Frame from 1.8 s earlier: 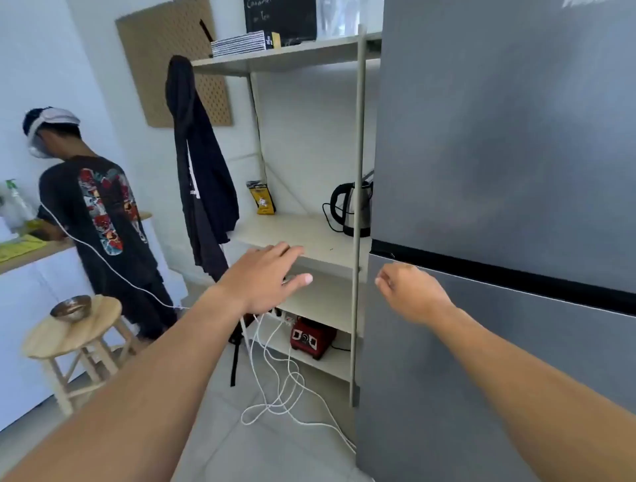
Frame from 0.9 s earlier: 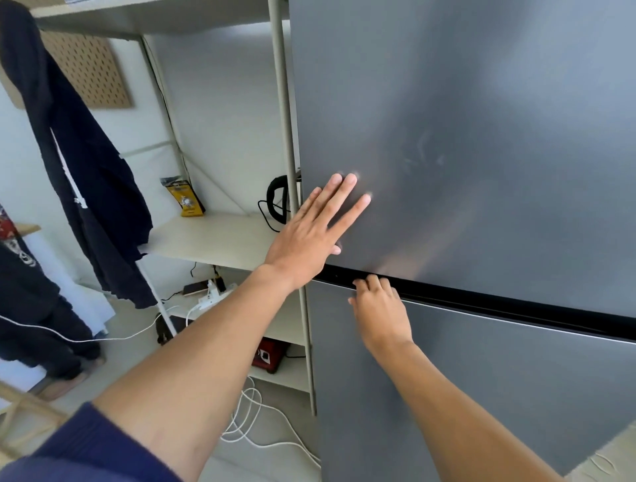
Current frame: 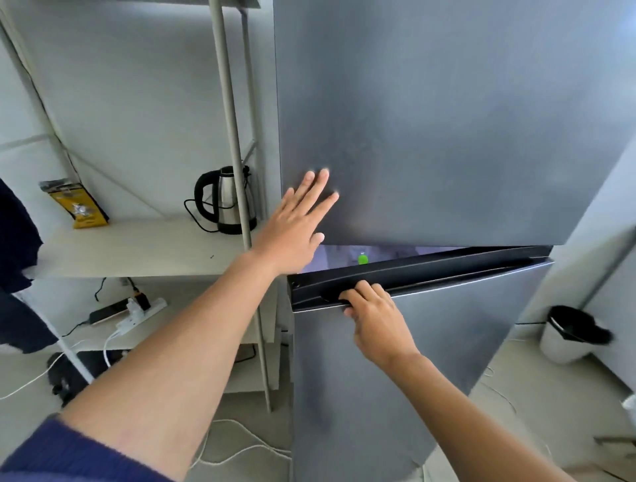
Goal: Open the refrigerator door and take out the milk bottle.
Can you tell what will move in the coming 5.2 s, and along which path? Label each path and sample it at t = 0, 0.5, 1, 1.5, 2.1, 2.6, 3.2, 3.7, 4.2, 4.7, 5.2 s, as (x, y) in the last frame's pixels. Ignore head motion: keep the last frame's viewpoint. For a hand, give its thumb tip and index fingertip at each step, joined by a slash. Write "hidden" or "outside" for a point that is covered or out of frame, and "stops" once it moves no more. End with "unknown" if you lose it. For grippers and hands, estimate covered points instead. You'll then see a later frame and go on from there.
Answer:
grey lower refrigerator door: (417, 353) (408, 402) (464, 458) outside outside (572, 469) stops
white plastic milk bottle: hidden hidden hidden hidden hidden hidden outside outside outside outside (408, 467)
blue bottle cap: hidden hidden hidden hidden hidden hidden outside outside outside (444, 478) (398, 435)
left hand: (317, 232)/(335, 189) (336, 314)/(332, 327) (429, 467)/(462, 443) outside outside outside outside outside outside outside (406, 476)/(405, 474)
right hand: (352, 311)/(343, 303) (391, 331)/(400, 342) (537, 443)/(539, 382) outside outside outside outside outside outside outside/(463, 476) outside/(430, 457)

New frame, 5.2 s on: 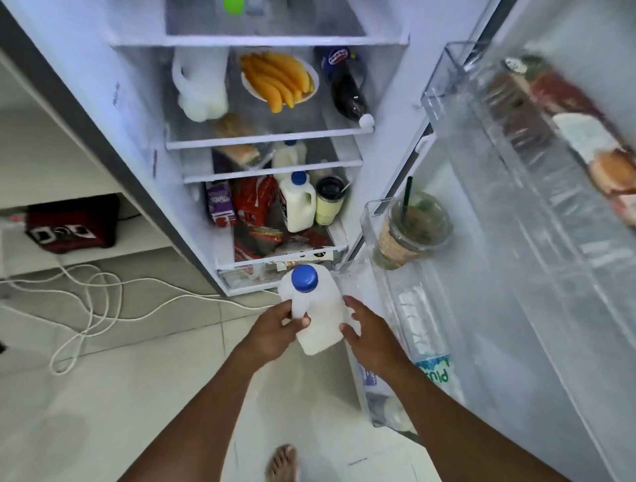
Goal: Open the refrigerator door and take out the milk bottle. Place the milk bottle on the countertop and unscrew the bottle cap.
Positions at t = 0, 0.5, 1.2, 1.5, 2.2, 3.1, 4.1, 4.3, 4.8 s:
grey lower refrigerator door: (507, 268) (507, 268) (507, 268) (473, 276) (404, 266) (344, 146) (323, 173) stops
white plastic milk bottle: (314, 311) (240, 291) hidden hidden hidden hidden hidden hidden hidden
blue bottle cap: (304, 278) (228, 169) hidden hidden hidden hidden hidden hidden hidden
left hand: (312, 320)/(310, 318) (238, 237)/(235, 262) unknown
right hand: (342, 323)/(343, 294) (334, 268)/(324, 245) outside outside unknown

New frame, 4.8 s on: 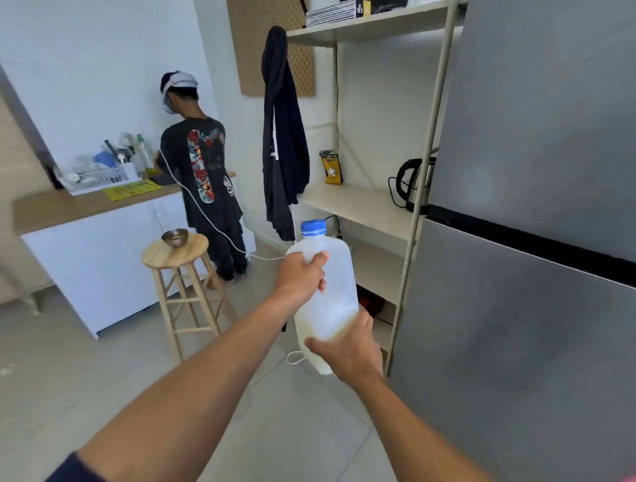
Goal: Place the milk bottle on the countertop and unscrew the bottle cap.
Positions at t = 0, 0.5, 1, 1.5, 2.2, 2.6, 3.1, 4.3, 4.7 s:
white plastic milk bottle: (326, 301) (133, 410) hidden hidden hidden hidden hidden hidden hidden
blue bottle cap: (313, 228) (83, 314) hidden hidden hidden hidden hidden hidden hidden
left hand: (324, 251)/(319, 274) (105, 354)/(106, 385) unknown
right hand: (305, 342)/(350, 315) outside/(188, 398) unknown

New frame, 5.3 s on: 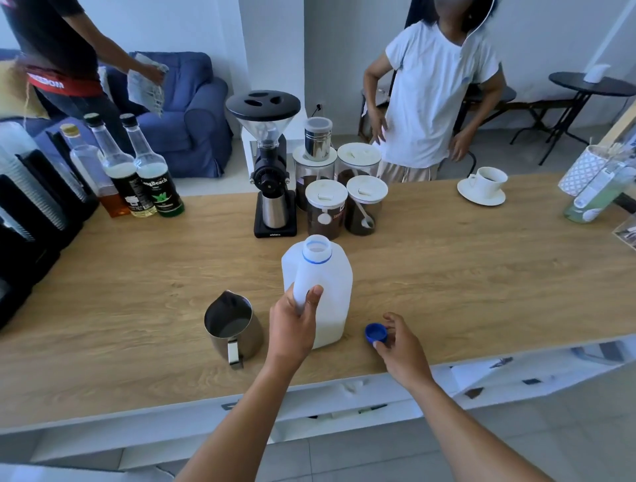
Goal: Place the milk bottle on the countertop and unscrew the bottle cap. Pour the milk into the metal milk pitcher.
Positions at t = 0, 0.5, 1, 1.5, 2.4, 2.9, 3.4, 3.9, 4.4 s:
white plastic milk bottle: (320, 293) (322, 292) (316, 294) (310, 296) (334, 356) (338, 366) (336, 356) (339, 351) (339, 348)
metal milk pitcher: (234, 326) (234, 326) (234, 326) (234, 326) (253, 324) stops
left hand: (318, 286)/(312, 309) (321, 283)/(320, 305) (274, 324)/(259, 316) (229, 354)/(232, 359) (239, 338)/(231, 369) (244, 332)/(235, 360) stops
right hand: (376, 343)/(385, 316) (379, 333)/(384, 316) (324, 320)/(320, 308) (306, 297)/(295, 313) (328, 300)/(328, 323) (302, 315)/(319, 336) (290, 307)/(322, 324) (285, 302)/(316, 319) (278, 299)/(309, 316)

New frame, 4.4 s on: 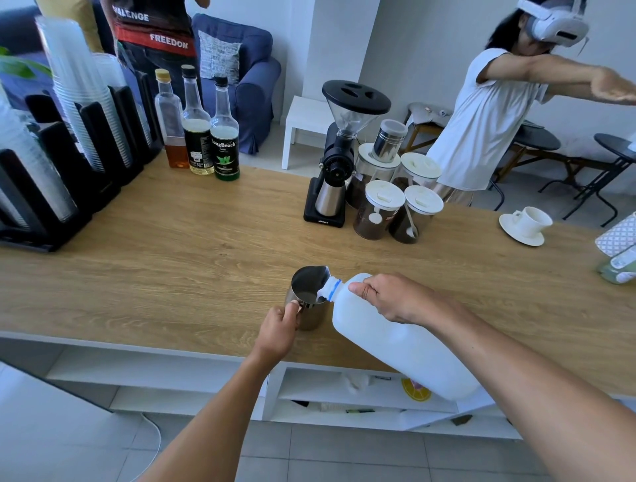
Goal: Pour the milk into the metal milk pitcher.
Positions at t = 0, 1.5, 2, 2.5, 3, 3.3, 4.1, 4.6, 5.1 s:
right hand: (350, 280)/(378, 302) (345, 277)/(372, 302) (346, 277)/(370, 297) (346, 278)/(373, 300) (347, 276)/(365, 293) (346, 277)/(363, 293) (346, 275)/(363, 293) (346, 276)/(361, 293) (344, 276)/(366, 294)

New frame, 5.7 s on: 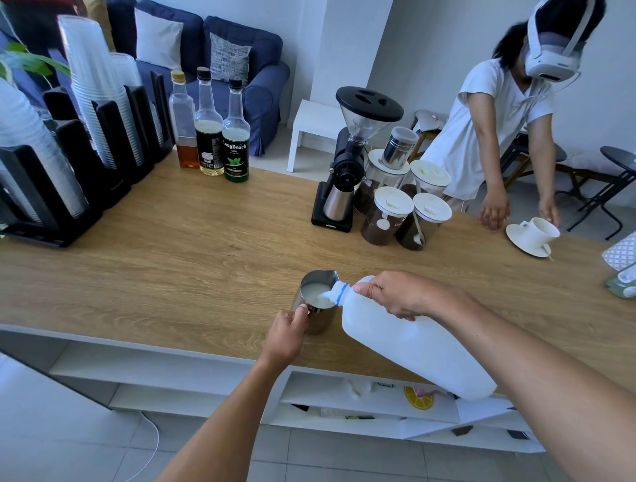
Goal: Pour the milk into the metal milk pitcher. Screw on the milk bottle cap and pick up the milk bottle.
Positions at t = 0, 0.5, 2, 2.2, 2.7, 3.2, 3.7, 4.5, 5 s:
white plastic milk bottle: (415, 339) (416, 338) (416, 338) (416, 338) (415, 337) (416, 338) (413, 338) (389, 295) (395, 302)
metal milk pitcher: (317, 302) (317, 302) (317, 301) (317, 302) (317, 302) (316, 301) (316, 301) (316, 288) (319, 287)
left hand: (304, 307)/(294, 331) (306, 307)/(293, 329) (306, 307)/(295, 331) (306, 307)/(294, 331) (305, 307)/(294, 329) (304, 308)/(293, 330) (305, 307)/(295, 330) (308, 298)/(304, 322) (295, 291)/(290, 304)
right hand: (358, 284)/(373, 300) (355, 284)/(373, 304) (356, 283)/(374, 301) (355, 283)/(370, 300) (355, 284)/(367, 306) (358, 283)/(373, 301) (357, 283)/(389, 306) (410, 247)/(406, 275) (437, 290)/(421, 312)

